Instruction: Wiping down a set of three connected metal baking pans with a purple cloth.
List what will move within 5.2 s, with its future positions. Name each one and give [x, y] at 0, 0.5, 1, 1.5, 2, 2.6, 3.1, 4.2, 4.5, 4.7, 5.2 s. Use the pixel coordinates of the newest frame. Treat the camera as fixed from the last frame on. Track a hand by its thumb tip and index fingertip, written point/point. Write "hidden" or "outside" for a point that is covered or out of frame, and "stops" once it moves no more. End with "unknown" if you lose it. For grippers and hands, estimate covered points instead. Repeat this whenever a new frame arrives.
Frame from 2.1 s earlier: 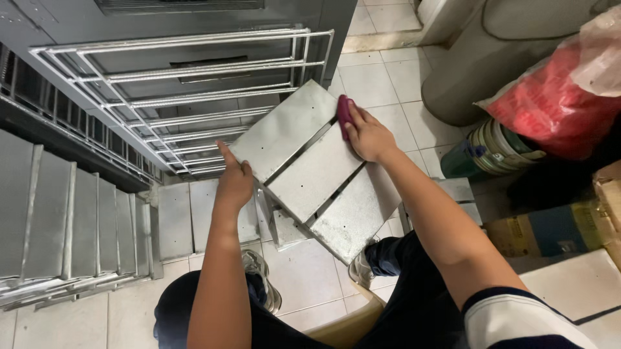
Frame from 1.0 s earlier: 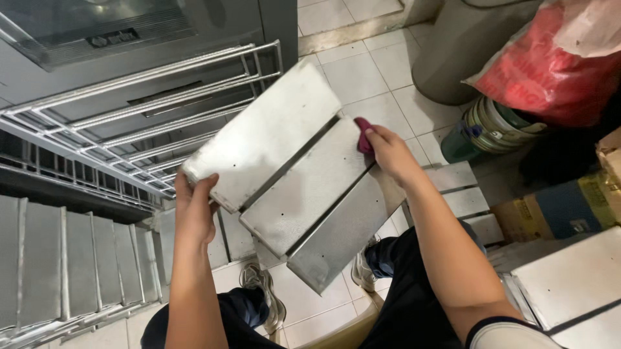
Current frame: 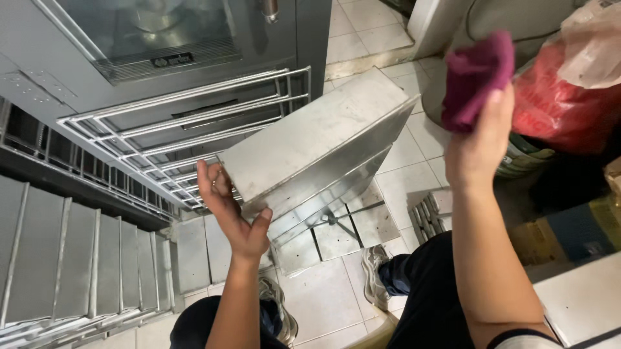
set of three connected metal baking pans: [315, 160] [331, 147] [311, 171] [321, 164] [311, 164] [302, 164] [310, 159] [302, 161] [282, 165] [273, 169] [285, 175]
purple cloth: [477, 80] [239, 163] [361, 85] [274, 151] [431, 75] [316, 158] [260, 170] [387, 153] [384, 165] [374, 170] [376, 162]
left hand: [265, 208]/[203, 165] [282, 205]/[200, 170] [280, 204]/[202, 168] [279, 207]/[196, 175] [266, 198]/[183, 167] [252, 208]/[184, 164] [248, 219]/[192, 154] [230, 206]/[200, 155] [184, 193]/[166, 139] [179, 189]/[169, 137] [299, 155]/[272, 114]
right hand: [500, 97]/[487, 73] [240, 203]/[223, 182] [363, 102]/[356, 81] [283, 177]/[272, 162] [465, 64]/[453, 70] [313, 199]/[302, 176] [251, 217]/[234, 188] [392, 143]/[384, 137] [390, 171]/[377, 178] [387, 174]/[375, 163] [406, 153]/[373, 145]

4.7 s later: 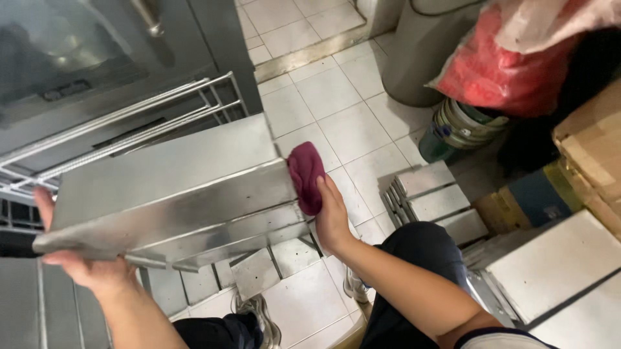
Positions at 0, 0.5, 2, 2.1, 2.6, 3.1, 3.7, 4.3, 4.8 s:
set of three connected metal baking pans: [180, 202] [204, 201] [202, 204] [200, 203] [199, 207] [197, 197] stops
purple cloth: [307, 176] [306, 167] [294, 160] [295, 160] [286, 138] [299, 175] [300, 188] [304, 201] [305, 202]
left hand: [48, 256]/[39, 192] [163, 201]/[117, 159] [212, 133]/[199, 129] [213, 134]/[200, 130] [220, 142]/[198, 138] [216, 126]/[201, 125] [211, 127]/[200, 130] stops
right hand: [318, 178]/[308, 167] [334, 154]/[302, 148] [295, 172]/[275, 154] [299, 173]/[284, 167] [284, 147]/[274, 147] [296, 181]/[288, 181] [304, 194]/[290, 191] [310, 209]/[299, 208] [308, 201]/[299, 206]

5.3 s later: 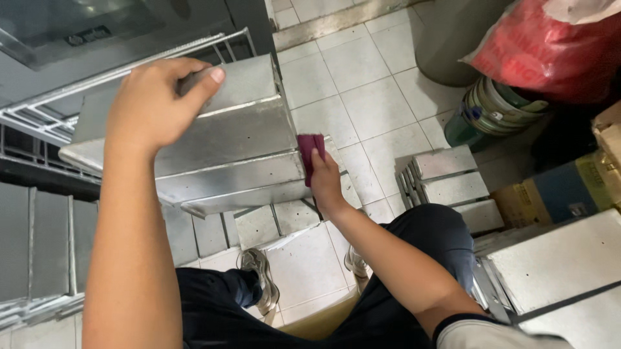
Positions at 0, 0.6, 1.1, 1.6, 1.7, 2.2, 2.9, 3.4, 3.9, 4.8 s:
set of three connected metal baking pans: [199, 138] [198, 140] [200, 141] [198, 142] [198, 145] [198, 152] [238, 157] [241, 184] [243, 171] [247, 185]
purple cloth: [310, 155] [307, 153] [311, 159] [299, 125] [304, 136] [302, 133] [342, 127] [356, 120] [254, 193] [322, 131]
left hand: [219, 72]/[212, 76] [218, 74]/[211, 77] [221, 75]/[212, 77] [223, 83]/[209, 77] [224, 85]/[209, 78] [232, 114]/[216, 73] [194, 215]/[200, 109] [237, 233]/[241, 212] [199, 241]/[220, 225] [221, 246]/[230, 245]
right hand: [315, 150]/[302, 154] [309, 170]/[300, 141] [314, 161]/[304, 158] [301, 142]/[290, 135] [305, 142]/[296, 138] [304, 143]/[296, 157] [351, 121]/[342, 118] [363, 115]/[355, 108] [264, 225]/[245, 202] [323, 142]/[326, 125]

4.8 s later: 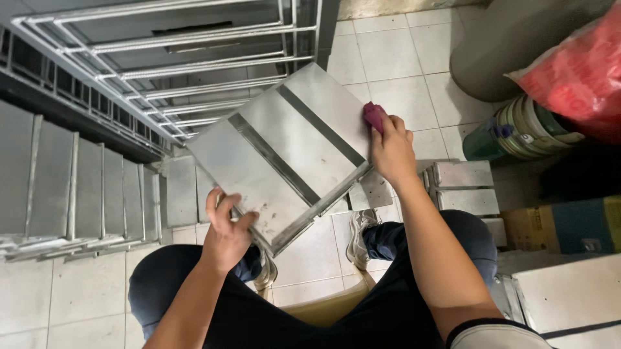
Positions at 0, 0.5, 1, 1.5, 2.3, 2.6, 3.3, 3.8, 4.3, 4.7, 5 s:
set of three connected metal baking pans: [284, 158] [289, 148] [285, 155] [294, 160] [293, 162] [287, 162] [294, 160] [300, 156] stops
purple cloth: [375, 117] [373, 121] [357, 122] [324, 124] [237, 114] [343, 71] [248, 185] [303, 163] [269, 128] [301, 166] [252, 116]
left hand: [243, 216]/[255, 217] [231, 195]/[203, 164] [224, 153]/[193, 162] [230, 151]/[198, 153] [193, 157]/[195, 148] [189, 153]/[193, 149] [182, 153]/[198, 153] [198, 152]/[207, 153] stops
right hand: [375, 130]/[378, 113] [372, 135]/[378, 116] [352, 140]/[356, 120] [323, 150]/[317, 130] [231, 138]/[216, 126] [338, 94]/[341, 72] [250, 221]/[239, 203] [299, 196]/[291, 175] [264, 159]/[260, 144] [300, 153]/[314, 148] [245, 126]/[251, 125]

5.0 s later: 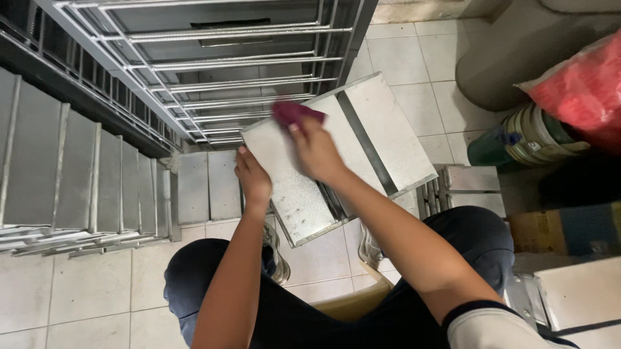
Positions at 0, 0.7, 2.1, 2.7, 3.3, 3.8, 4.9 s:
purple cloth: [295, 115] [304, 168] [370, 167] [340, 101] [346, 211] [395, 180] [362, 101]
left hand: [239, 146]/[241, 150] [242, 146]/[231, 149] [256, 141]/[249, 146] stops
right hand: [290, 125]/[292, 124] [302, 181]/[311, 170] [371, 181]/[375, 169] [345, 100]/[343, 108] [349, 249]/[336, 223] [389, 213]/[386, 187] [347, 125]/[347, 107]

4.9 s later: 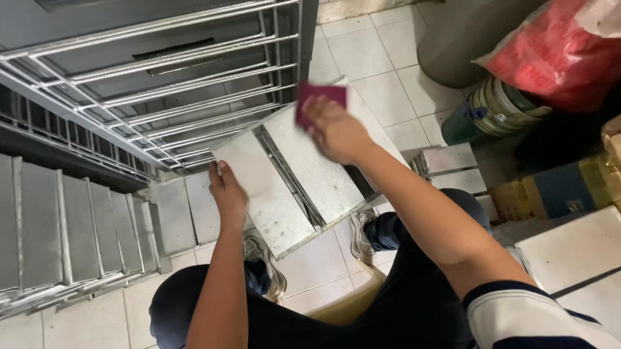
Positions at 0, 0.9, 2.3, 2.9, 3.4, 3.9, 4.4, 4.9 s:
purple cloth: [320, 104] [389, 47] [342, 84] [229, 145] [339, 82] [322, 191] [309, 129] [377, 94]
left hand: [219, 162]/[212, 165] [222, 162]/[215, 164] [216, 162]/[208, 166] [207, 165]/[208, 162] [212, 169]/[208, 167] [212, 169]/[211, 168] [218, 166]/[213, 168] [221, 165]/[213, 168]
right hand: [309, 129]/[307, 112] [384, 61]/[384, 54] [343, 97]/[345, 80] [230, 181]/[218, 161] [335, 103]/[337, 80] [322, 228]/[307, 206] [308, 162]/[296, 138] [373, 104]/[374, 95]

